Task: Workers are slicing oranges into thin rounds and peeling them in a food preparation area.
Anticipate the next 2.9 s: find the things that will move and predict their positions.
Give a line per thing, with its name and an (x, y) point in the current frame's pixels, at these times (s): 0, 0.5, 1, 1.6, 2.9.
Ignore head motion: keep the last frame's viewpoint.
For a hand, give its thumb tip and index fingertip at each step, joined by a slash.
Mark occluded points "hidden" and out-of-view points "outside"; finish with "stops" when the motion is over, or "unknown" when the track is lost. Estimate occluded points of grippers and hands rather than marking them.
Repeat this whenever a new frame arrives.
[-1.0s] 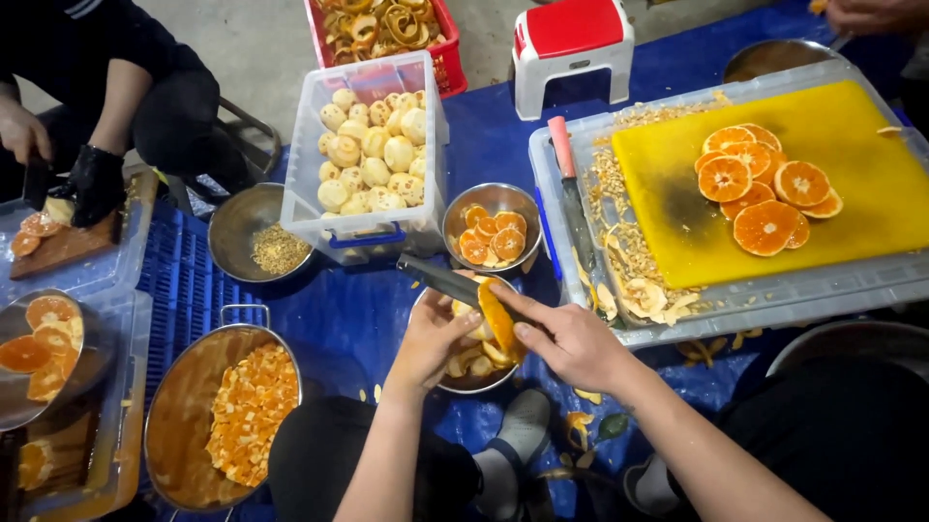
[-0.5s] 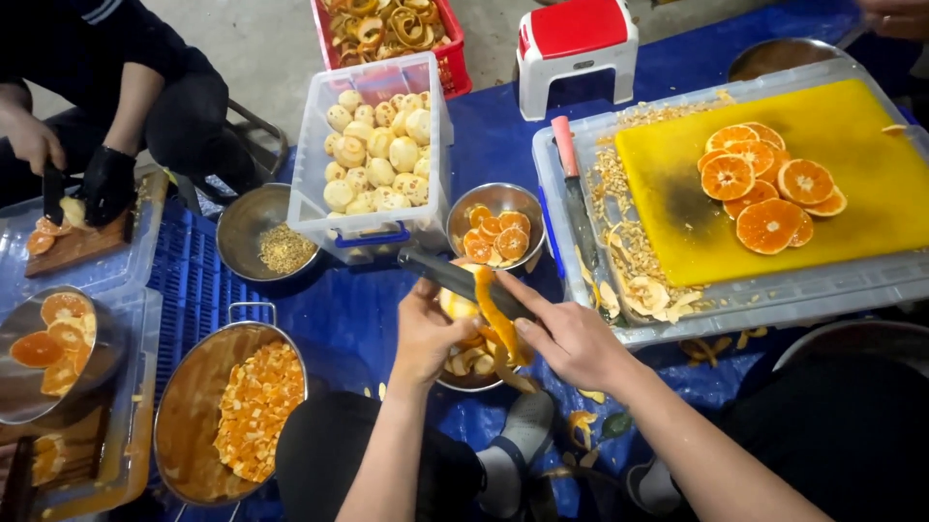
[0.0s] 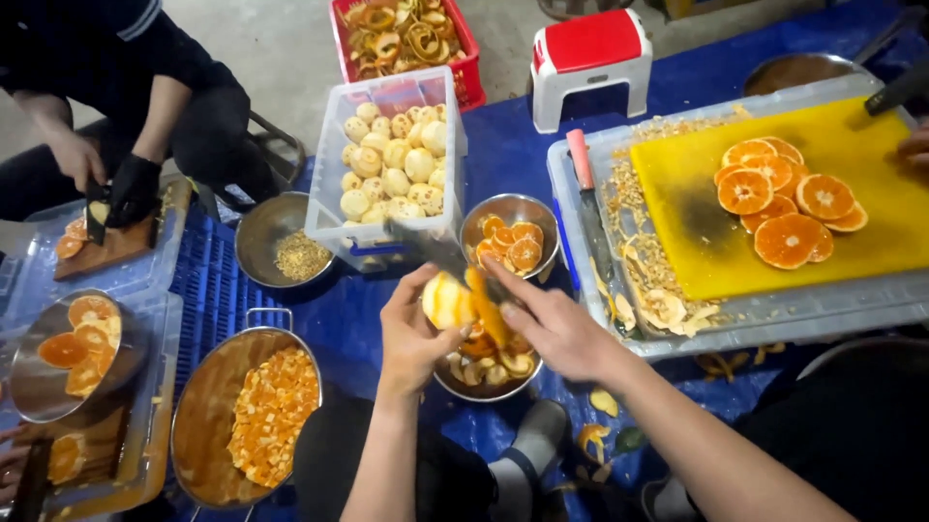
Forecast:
dark-bladed knife with pink handle: (457, 264) (474, 291) (512, 318) (490, 287) (477, 312)
partly peeled orange: (449, 302) (402, 282) (407, 282) (441, 286) (457, 282)
strip of orange peel: (488, 310) (491, 325) (489, 339) hidden hidden
left hand: (477, 331)/(441, 270) (405, 293)/(373, 264) (403, 286)/(378, 261) (471, 316)/(411, 264) (460, 321)/(422, 271)
right hand: (508, 316)/(481, 264) (502, 331)/(503, 288) (534, 327)/(516, 304) (538, 331)/(513, 285) (513, 347)/(508, 282)

